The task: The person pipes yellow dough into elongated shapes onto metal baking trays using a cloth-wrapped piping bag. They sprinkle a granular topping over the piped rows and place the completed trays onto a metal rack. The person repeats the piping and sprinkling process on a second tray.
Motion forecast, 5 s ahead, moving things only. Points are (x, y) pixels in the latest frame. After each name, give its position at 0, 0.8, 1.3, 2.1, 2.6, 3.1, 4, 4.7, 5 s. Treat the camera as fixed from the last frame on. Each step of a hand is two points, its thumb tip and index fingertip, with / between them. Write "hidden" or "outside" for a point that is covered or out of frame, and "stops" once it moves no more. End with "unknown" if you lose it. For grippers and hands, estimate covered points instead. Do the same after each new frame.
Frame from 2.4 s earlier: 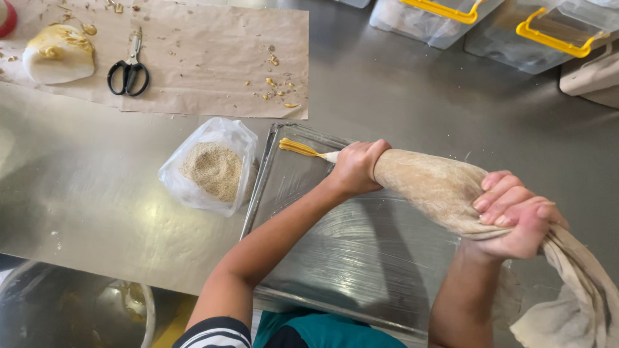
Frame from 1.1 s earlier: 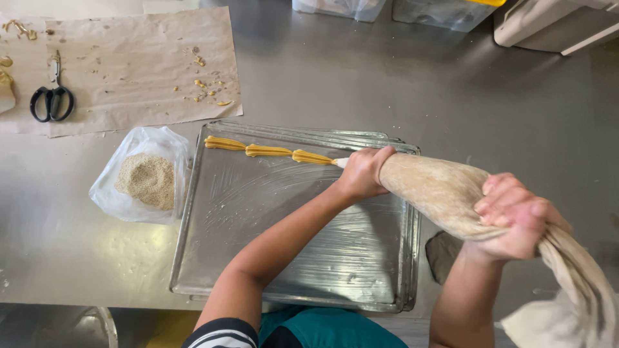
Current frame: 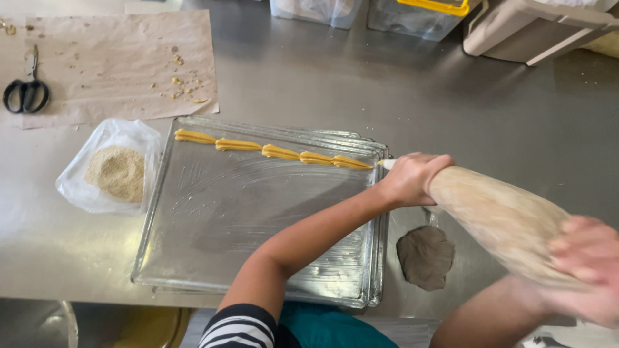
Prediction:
beige cloth piping bag with white nozzle: (517, 227) (287, 184) (318, 196) (374, 205) (432, 221) (470, 239) (490, 260) (286, 207) (308, 211)
left hand: (451, 196)/(451, 170) (259, 175)/(246, 151) (294, 182)/(283, 158) (343, 195)/(335, 170) (389, 209)/(386, 179) (421, 217)/(417, 194) (428, 214)/(419, 183) (269, 197)/(254, 178) (297, 204)/(285, 178)
right hand: (617, 274)/(584, 262) (355, 191)/(327, 212) (394, 221)/(357, 235) (461, 234)/(423, 242) (552, 259)/(493, 265) (603, 291)/(539, 288) (603, 337)/(542, 304) (321, 218)/(317, 226) (344, 227)/(331, 227)

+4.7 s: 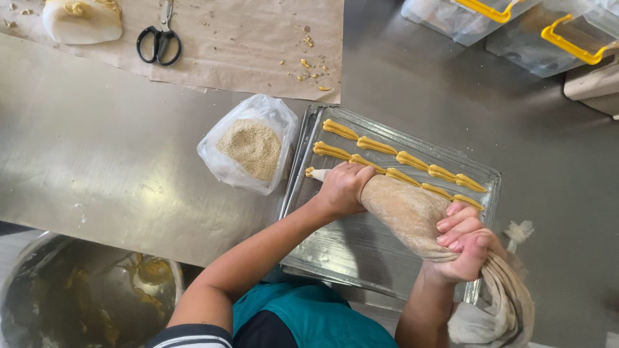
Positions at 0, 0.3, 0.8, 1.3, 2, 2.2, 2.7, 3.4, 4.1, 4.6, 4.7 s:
beige cloth piping bag with white nozzle: (418, 217) (439, 223) (466, 236) (498, 246) (544, 265) (572, 279) (581, 289) (490, 268) (439, 249) (460, 259) (469, 262)
left hand: (382, 199)/(373, 178) (404, 209)/(398, 183) (426, 220)/(419, 197) (454, 229)/(453, 205) (494, 247)/(493, 224) (517, 257)/(516, 234) (527, 265)/(535, 240) (439, 235)/(437, 216) (402, 231)/(393, 208) (421, 241)/(415, 220) (431, 243)/(424, 221)
right hand: (483, 239)/(464, 243) (505, 251)/(492, 249) (535, 265)/(522, 261) (573, 275)/(561, 274) outside outside outside (610, 329)/(553, 321) (525, 294)/(486, 294) (549, 300)/(508, 301) (562, 310)/(522, 309)

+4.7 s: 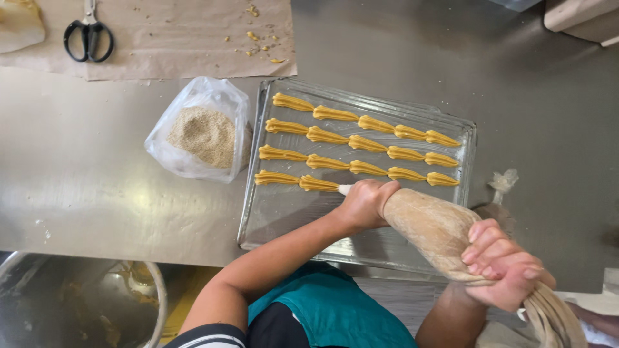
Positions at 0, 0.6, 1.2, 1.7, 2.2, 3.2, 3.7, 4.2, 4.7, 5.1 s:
beige cloth piping bag with white nozzle: (443, 232) (488, 243) (529, 253) (548, 261) (611, 284) (394, 240) (427, 254) (464, 259) (514, 262) (530, 261)
left hand: (406, 216)/(397, 195) (447, 225)/(443, 202) (487, 237)/(484, 213) (503, 244)/(506, 219) (561, 255)/(552, 226) (366, 226)/(355, 206) (399, 239)/(387, 217) (433, 247)/(425, 221) (477, 244)/(473, 224) (491, 244)/(485, 225)
right hand: (535, 271)/(496, 274) (583, 283)/(546, 283) outside/(590, 295) outside/(615, 301) outside (447, 254)/(429, 266) (490, 288)/(479, 285) (535, 289)/(507, 296) (596, 300)/(572, 296) (604, 285)/(572, 294)

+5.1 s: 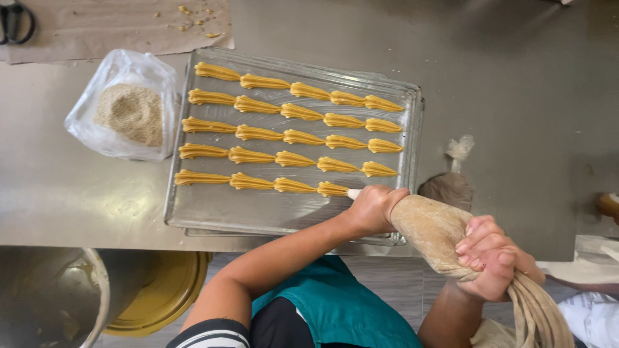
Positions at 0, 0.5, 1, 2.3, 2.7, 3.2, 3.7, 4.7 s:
beige cloth piping bag with white nozzle: (443, 237) (465, 237) (552, 273) (223, 248) (285, 265) (315, 260) (354, 262) (441, 273)
left hand: (412, 223)/(404, 203) (432, 225)/(428, 203) (498, 242)/(494, 214) (224, 232)/(206, 218) (268, 248)/(257, 226) (304, 245)/(293, 224) (337, 249)/(329, 227) (411, 255)/(407, 231)
right hand: (505, 256)/(479, 268) (536, 253)/(518, 260) outside/(595, 295) (219, 274)/(232, 283) (331, 304)/(311, 304) (349, 295)/(338, 299) (395, 289)/(379, 297) (511, 323)/(484, 308)

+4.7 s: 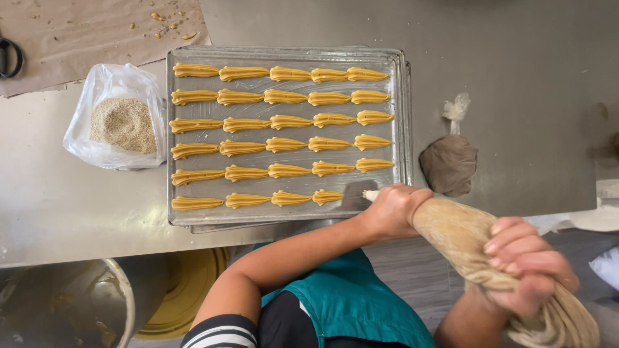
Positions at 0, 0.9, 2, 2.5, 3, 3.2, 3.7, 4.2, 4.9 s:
beige cloth piping bag with white nozzle: (466, 242) (436, 241) (451, 243) (464, 242) (505, 249) (565, 248) (392, 83) outside (250, 0)
left hand: (434, 228)/(428, 204) (407, 227)/(400, 209) (427, 228)/(419, 211) (439, 229)/(431, 210) (480, 236)/(475, 210) (514, 215)/(513, 195) (310, 70)/(307, 59) outside (231, 0)/outside
right hand: (543, 280)/(514, 270) (497, 256)/(467, 265) (527, 268)/(487, 271) (538, 265)/(501, 270) outside/(564, 287) outside/(614, 276) (510, 97)/(482, 93) outside outside

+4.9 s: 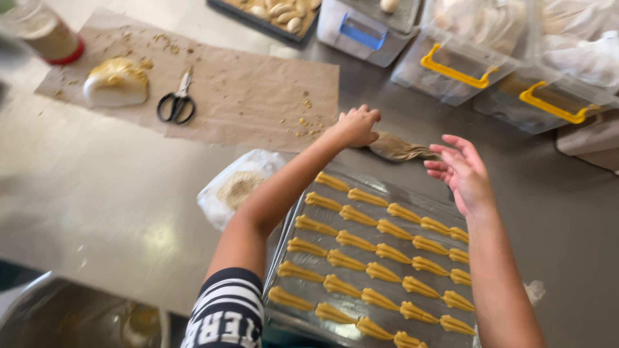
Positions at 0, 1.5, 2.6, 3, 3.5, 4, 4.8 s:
left hand: (375, 136)/(377, 118) (216, 244)/(223, 232) (299, 311)/(301, 296) (311, 316)/(314, 301) (294, 330)/(296, 314) outside outside
right hand: (445, 152)/(444, 137) (313, 155)/(312, 152) (434, 197)/(431, 195) (471, 221)/(469, 220) (403, 217)/(401, 212) (306, 191)/(303, 186) (398, 239)/(394, 236)

